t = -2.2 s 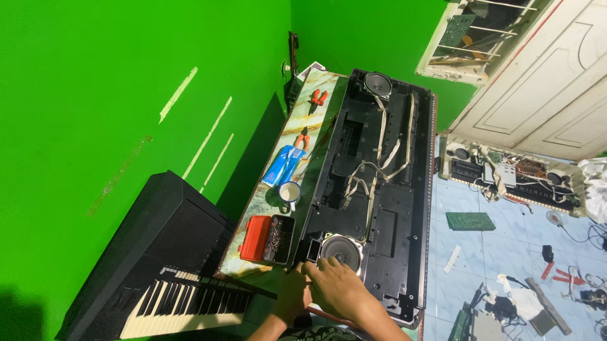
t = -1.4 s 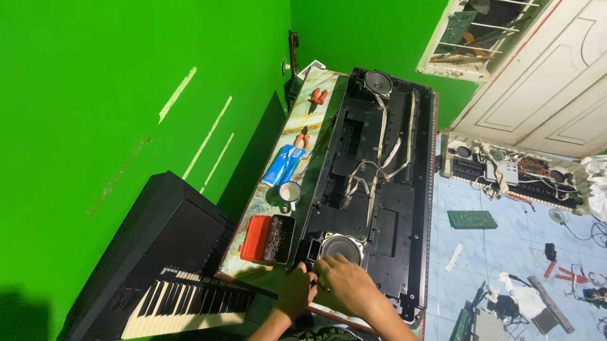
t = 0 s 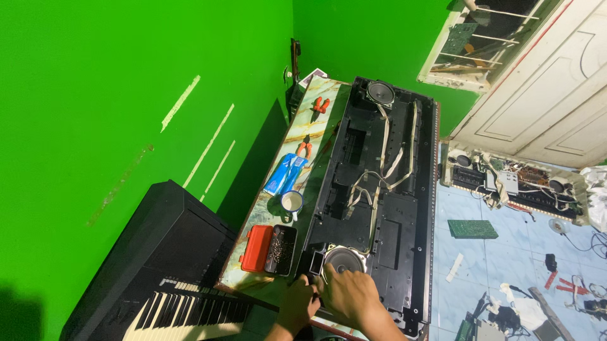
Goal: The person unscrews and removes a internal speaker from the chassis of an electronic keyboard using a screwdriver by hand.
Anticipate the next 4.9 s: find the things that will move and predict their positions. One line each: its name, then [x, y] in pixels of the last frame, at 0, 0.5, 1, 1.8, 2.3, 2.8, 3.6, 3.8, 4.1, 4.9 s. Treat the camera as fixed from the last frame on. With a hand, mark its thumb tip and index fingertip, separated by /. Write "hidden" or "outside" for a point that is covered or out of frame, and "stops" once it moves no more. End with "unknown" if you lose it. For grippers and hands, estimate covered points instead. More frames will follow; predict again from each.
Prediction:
left hand: [317, 300]/[314, 296] [320, 296]/[315, 289] [329, 305]/[323, 293] [326, 303]/[324, 292] [321, 301]/[320, 291] [320, 302]/[316, 293] [319, 297]/[314, 292] stops
right hand: [324, 280]/[330, 262] [315, 307]/[313, 279] [302, 290]/[315, 284] [307, 297]/[319, 284] [322, 299]/[322, 279] [315, 289]/[325, 282] [320, 286]/[329, 262] [331, 287]/[328, 272] [321, 303]/[310, 281] [325, 293]/[319, 278]

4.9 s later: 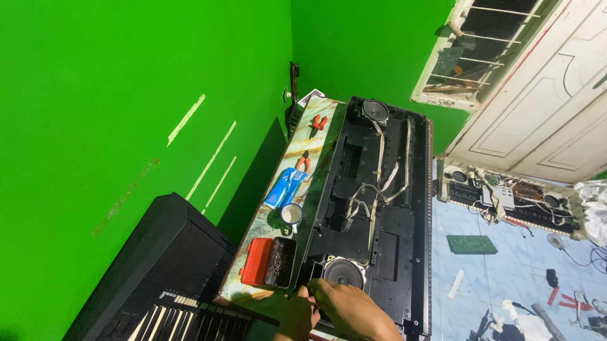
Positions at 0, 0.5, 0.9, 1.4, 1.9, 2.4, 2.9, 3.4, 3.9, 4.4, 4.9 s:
left hand: [318, 313]/[317, 304] [319, 307]/[315, 297] [322, 308]/[318, 296] [319, 306]/[319, 294] [325, 308]/[319, 289] [326, 306]/[315, 295] [327, 304]/[312, 295] [324, 301]/[310, 291] [326, 306]/[320, 297] [327, 308]/[313, 295] [322, 312]/[312, 309]
right hand: [325, 305]/[318, 289] [325, 313]/[295, 293] [321, 316]/[297, 290] [325, 323]/[299, 290] [329, 310]/[305, 286] [308, 311]/[319, 299] [311, 304]/[325, 295] [310, 305]/[322, 294] [309, 305]/[319, 294] [309, 305]/[319, 293] [314, 305]/[324, 296]

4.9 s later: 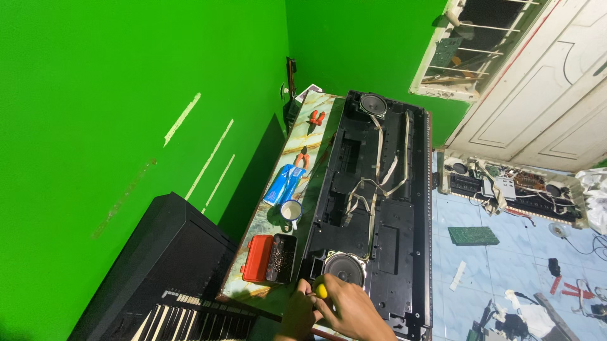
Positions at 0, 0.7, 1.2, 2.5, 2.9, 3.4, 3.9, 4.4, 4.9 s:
red and yellow screwdriver: [322, 291] [342, 285] [366, 306] [371, 314] [375, 313] [387, 309] stops
left hand: [323, 307]/[314, 304] [310, 289]/[308, 288] [334, 300]/[331, 297] [371, 328]/[369, 324] [375, 327]/[371, 322] [365, 315]/[360, 311] [309, 284]/[305, 281] [265, 260]/[263, 254] [264, 262]/[262, 256]
right hand: [315, 301]/[325, 292] [340, 291]/[339, 281] [384, 319]/[376, 307] [394, 331]/[387, 313] [388, 334]/[382, 315] [372, 325]/[370, 311] [314, 291]/[313, 281] [264, 256]/[265, 250] [266, 256]/[266, 249]

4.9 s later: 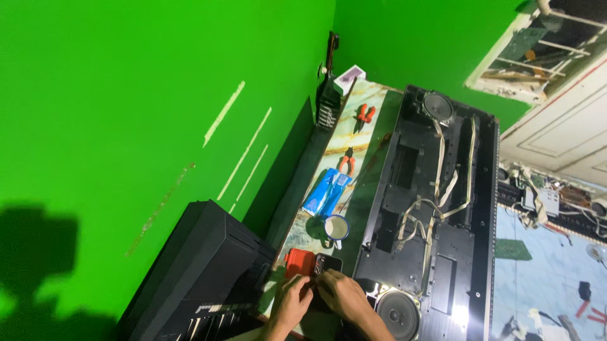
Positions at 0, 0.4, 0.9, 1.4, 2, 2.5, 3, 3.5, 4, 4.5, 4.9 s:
red and yellow screwdriver: outside outside outside outside outside outside outside outside outside [388, 338] [377, 334]
left hand: [311, 289]/[308, 279] [313, 294]/[310, 283] [359, 305]/[358, 291] outside outside outside outside outside outside/[344, 338] outside/[355, 336] [345, 331]/[344, 324]
right hand: [321, 290]/[320, 280] [320, 297]/[320, 285] [371, 315]/[372, 300] outside outside outside outside outside outside outside/[401, 336] outside/[388, 331]

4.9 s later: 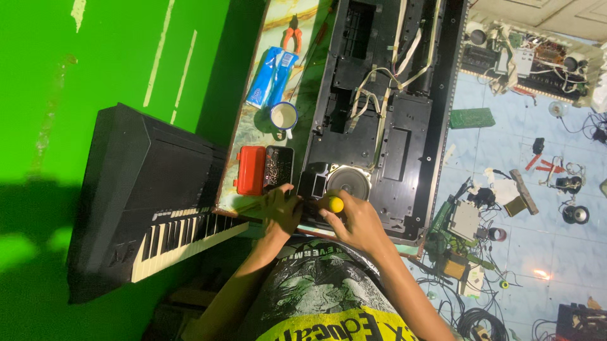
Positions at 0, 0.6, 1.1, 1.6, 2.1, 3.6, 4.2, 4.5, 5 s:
red and yellow screwdriver: [334, 204] [317, 197] [316, 196] [315, 198] [314, 199] [316, 199] [313, 199] stops
right hand: [323, 212]/[329, 194] [309, 208]/[319, 196] [308, 208]/[315, 196] [307, 210]/[314, 195] [308, 211]/[313, 195] [309, 212]/[315, 196] [305, 213]/[312, 194] [304, 216]/[315, 202] [305, 211]/[308, 199]

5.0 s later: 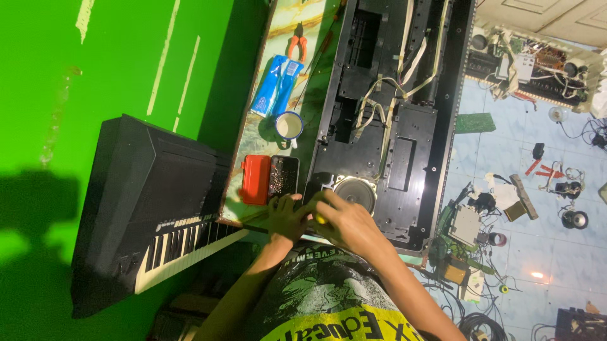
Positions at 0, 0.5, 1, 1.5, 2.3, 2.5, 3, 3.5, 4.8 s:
right hand: [315, 225]/[318, 213] [310, 222]/[317, 214] [309, 221]/[318, 216] [310, 225]/[318, 218] [320, 214]/[334, 209] [310, 228]/[319, 213] [302, 225]/[315, 212] [314, 225]/[313, 211] [314, 219]/[318, 209]

